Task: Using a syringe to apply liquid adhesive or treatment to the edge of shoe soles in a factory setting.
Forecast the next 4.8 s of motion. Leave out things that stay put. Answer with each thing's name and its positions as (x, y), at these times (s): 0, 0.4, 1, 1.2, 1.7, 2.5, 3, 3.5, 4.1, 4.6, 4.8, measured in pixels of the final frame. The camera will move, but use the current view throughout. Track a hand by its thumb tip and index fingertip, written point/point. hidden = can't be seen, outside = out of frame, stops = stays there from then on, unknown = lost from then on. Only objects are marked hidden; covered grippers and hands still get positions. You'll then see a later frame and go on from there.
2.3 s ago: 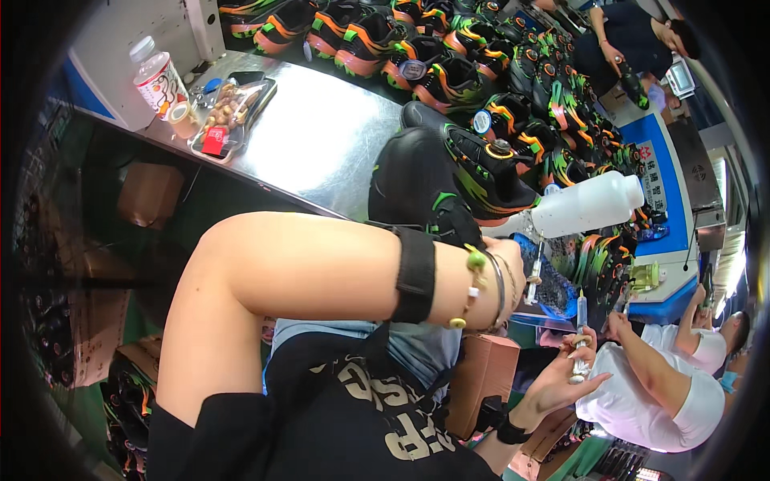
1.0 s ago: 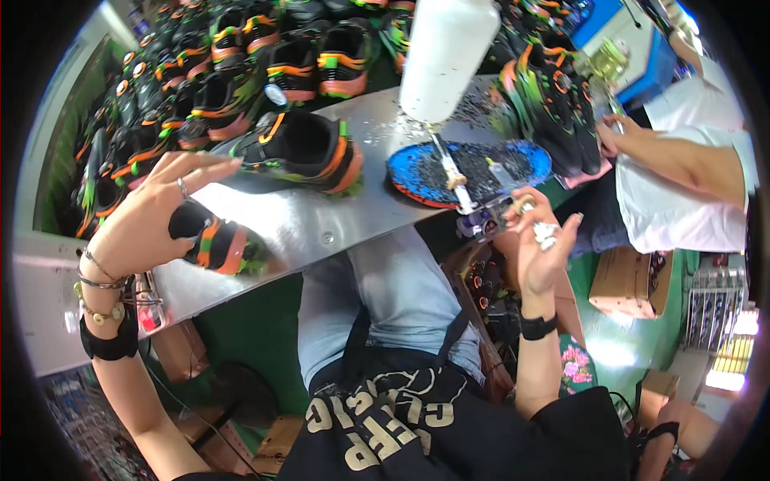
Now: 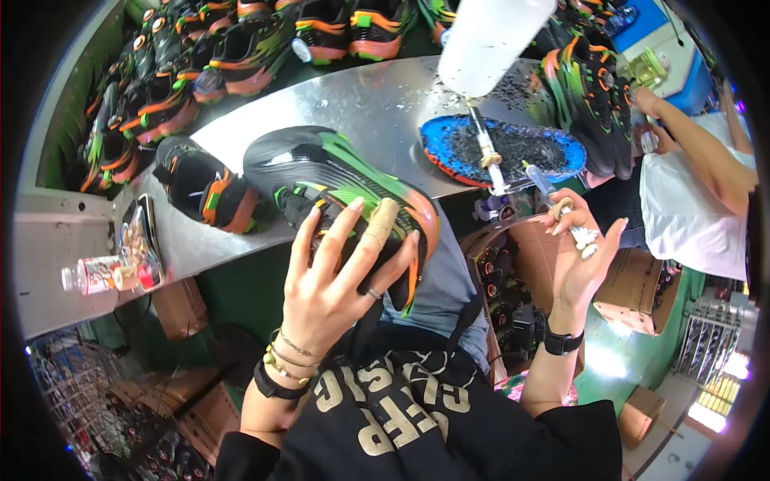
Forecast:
black sneaker with green and orange trim: (343, 198) (336, 201) (330, 201) (332, 201) (333, 203) (332, 219) (342, 235) (341, 255) (340, 232) (360, 211) (369, 207)
clear syringe with yellow needle: (556, 207) (529, 177) (414, 182) (421, 187) (469, 243) (484, 286) (478, 278) (472, 266) (483, 273) (497, 278) (496, 279)
left hand: (376, 259)/(419, 237) (386, 265)/(420, 251) (388, 271)/(420, 256) (389, 275)/(419, 263) (388, 272)/(420, 259) (398, 293)/(413, 277) (415, 294)/(430, 285) (415, 294)/(423, 291) (416, 290)/(427, 280) (351, 274)/(396, 251) (364, 248)/(385, 215)
right hand: (624, 220)/(561, 237) (635, 207)/(548, 228) (558, 155)/(455, 242) (543, 157)/(475, 253) (581, 227)/(514, 314) (617, 290)/(515, 361) (585, 264)/(490, 327) (558, 251)/(478, 318) (585, 255)/(501, 323) (620, 269)/(548, 351) (626, 282)/(547, 368)

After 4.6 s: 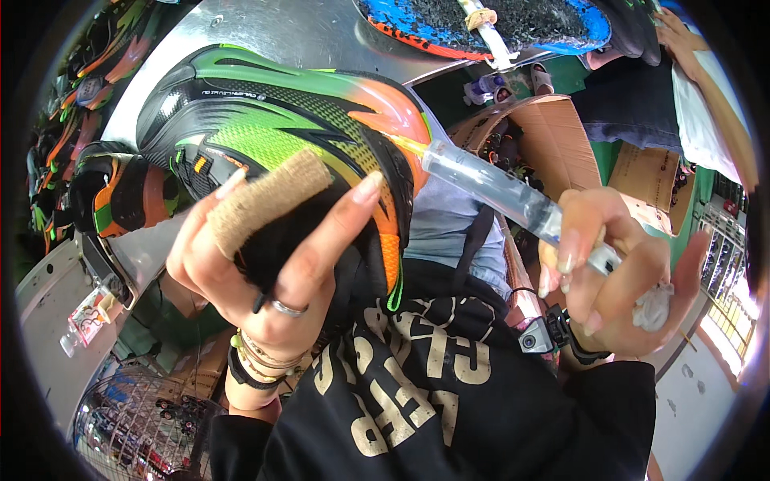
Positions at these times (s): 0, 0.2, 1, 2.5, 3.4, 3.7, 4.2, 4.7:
black sneaker with green and orange trim: (289, 138) (291, 131) (250, 13) (236, 4) (155, 64) (219, 90) (202, 56) (202, 56)
black sneaker with green and orange trim: (120, 192) (120, 192) (120, 192) (120, 192) (120, 192) (120, 192) (155, 173) (159, 175)
clear syringe with yellow needle: (529, 210) (528, 217) (462, 132) (662, 139) (569, 5) outside (575, 16) (575, 16)
syringe with dark-tipped barrel: (484, 24) (484, 24) (484, 24) (484, 24) (484, 24) (484, 24) (455, 33) (546, 89)
left hand: (304, 231)/(350, 192) (303, 195)/(302, 143) (225, 59)/outside unknown
right hand: (715, 227)/(607, 340) (727, 262)/(604, 368) (649, 408)/(465, 325) (705, 270)/(628, 203) (570, 52)/(555, 28) (554, 39)/(544, 10) (450, 72)/(442, 21) (544, 97)/(524, 88)

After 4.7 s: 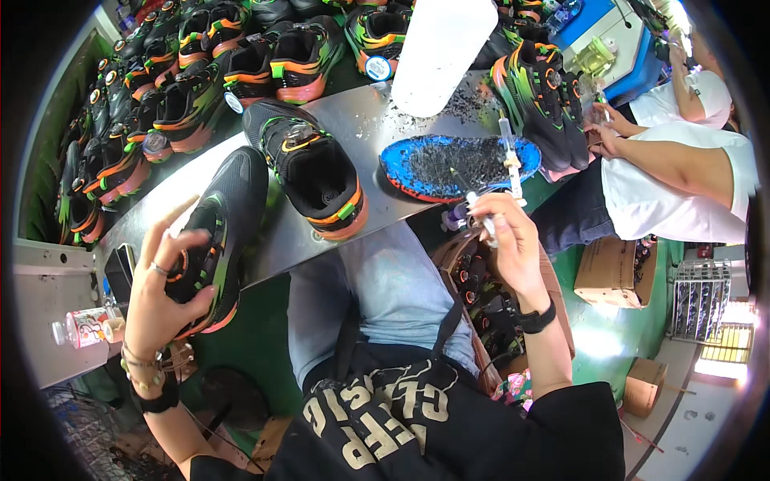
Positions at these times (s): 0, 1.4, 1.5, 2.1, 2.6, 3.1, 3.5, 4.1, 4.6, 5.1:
black sneaker with green and orange trim: (219, 240) (240, 283) (240, 285) (228, 259) (242, 236) (255, 253) (263, 258) (221, 274) (225, 266) (301, 194)
syringe with dark-tipped barrel: (481, 216) (507, 217) (504, 211) (511, 213) (516, 212) (516, 214) (527, 216) (519, 213) (513, 211) (507, 215)
left hand: (203, 286)/(198, 240) (208, 338)/(221, 333) (208, 340)/(221, 336) (222, 353)/(159, 327) (259, 355)/(176, 332) (231, 354)/(184, 306) (213, 331)/(180, 290) (182, 314)/(156, 301) (166, 302)/(149, 292) (240, 369)/(195, 382)
right hand: (482, 221)/(471, 218) (561, 226)/(510, 234) (556, 218)/(506, 226) (544, 216)/(507, 218) (538, 222)/(511, 225) (550, 225)/(514, 228) (570, 229)/(525, 228) (558, 224)/(516, 224) (554, 222)/(512, 224) (537, 227)/(504, 232)

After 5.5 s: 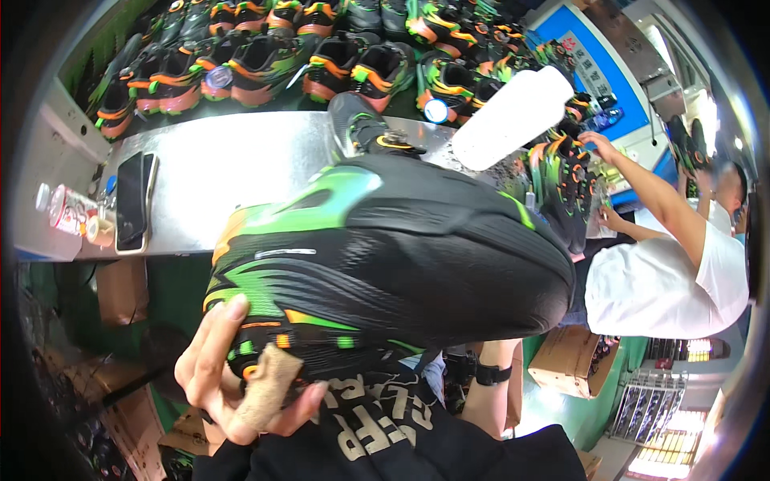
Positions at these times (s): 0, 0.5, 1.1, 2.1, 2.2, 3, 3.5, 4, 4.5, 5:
black sneaker with green and orange trim: (371, 132) (371, 132) (371, 132) (371, 132) (371, 132) (371, 132) (371, 132) (370, 154) (402, 166) (381, 191)
black sneaker with green and orange trim: (385, 265) (372, 296) (357, 282) (302, 161) (301, 160) (257, 207) (234, 204) (243, 206) (250, 202) (266, 193)
syringe with dark-tipped barrel: hidden hidden hidden (506, 257) (504, 257) (492, 260) (479, 219) (477, 222) (474, 224) (471, 226)
left hand: (312, 381)/(277, 364) (331, 382)/(316, 385) (335, 362)/(353, 370) (316, 199)/(283, 165) (321, 201)/(288, 164) (256, 210)/(215, 173) (213, 213)/(194, 188) (223, 225)/(201, 197) (225, 216)/(204, 189) (247, 201)/(226, 173)
right hand: (506, 275)/(506, 271) (503, 273)/(505, 267) (492, 269)/(516, 257) (513, 267)/(501, 255) (515, 268)/(501, 255) (504, 266)/(482, 266) (476, 231)/(478, 227) (411, 231)/(444, 215) (443, 246)/(462, 228) (383, 287)/(392, 293)

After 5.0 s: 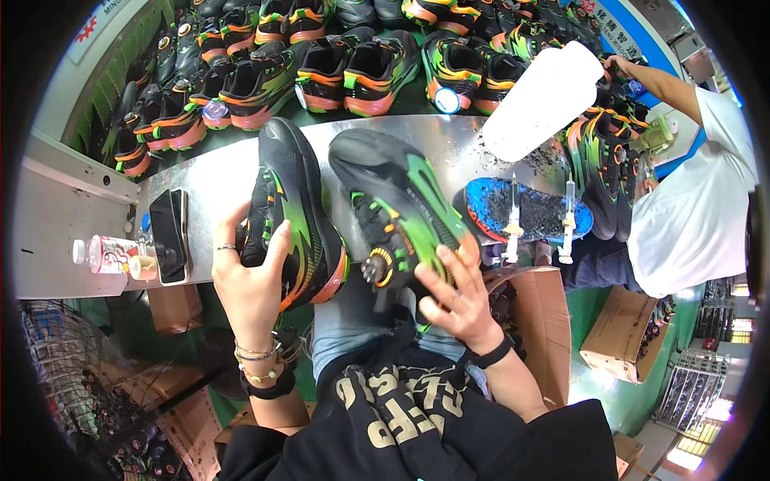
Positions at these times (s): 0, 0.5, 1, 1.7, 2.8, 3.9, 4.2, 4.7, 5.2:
black sneaker with green and orange trim: (403, 216) (430, 217) (397, 180) (408, 174) (412, 175) (401, 164) (378, 172) (487, 21) (631, 57)
black sneaker with green and orange trim: (295, 216) (296, 214) (333, 199) (345, 193) (447, 211) (399, 183) (355, 211) (471, 144) outside
left hand: (277, 228)/(252, 203) (280, 232)/(251, 208) (341, 207)/(313, 176) (345, 215)/(331, 185) (268, 416)/(138, 443) (303, 339)/(303, 281) (279, 252)/(258, 222) (326, 227)/(310, 198) (360, 213)/(355, 183)
right hand: (423, 296)/(432, 302) (437, 306)/(461, 287) (398, 254)/(422, 235) (409, 244)/(435, 229) (423, 240)/(445, 224) (391, 220)/(392, 225) (383, 258)/(395, 261) (569, 239)/(579, 199) (662, 23)/(665, 24)

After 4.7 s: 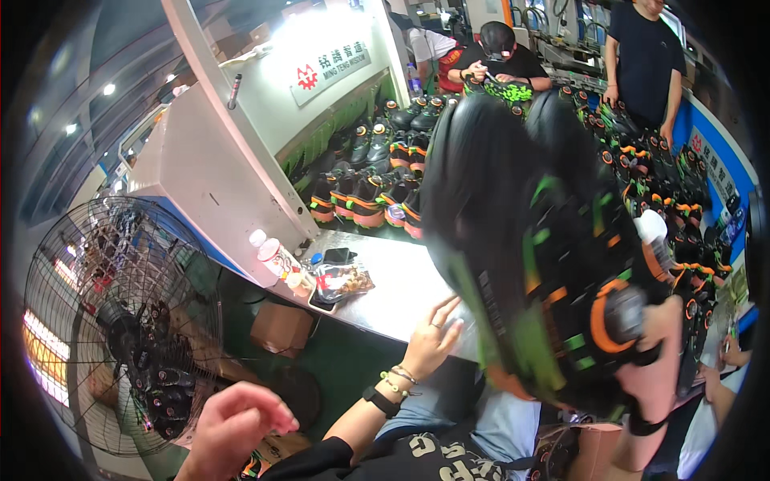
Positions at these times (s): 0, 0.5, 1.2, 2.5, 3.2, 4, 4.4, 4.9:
black sneaker with green and orange trim: (590, 204) (704, 219) (744, 200) hidden (748, 252) hidden hidden hidden
black sneaker with green and orange trim: (523, 259) (656, 167) (712, 177) (742, 273) (733, 266) hidden hidden hidden
left hand: (460, 319)/(458, 297) (485, 324)/(491, 302) (491, 331)/(497, 307) (484, 332)/(489, 312) (483, 332)/(491, 312) (483, 317)/(489, 300) (487, 310)/(489, 293) (484, 333)/(493, 316)
right hand: (609, 363)/(621, 332) (709, 170)/(716, 168) (744, 191)/(744, 183) unknown

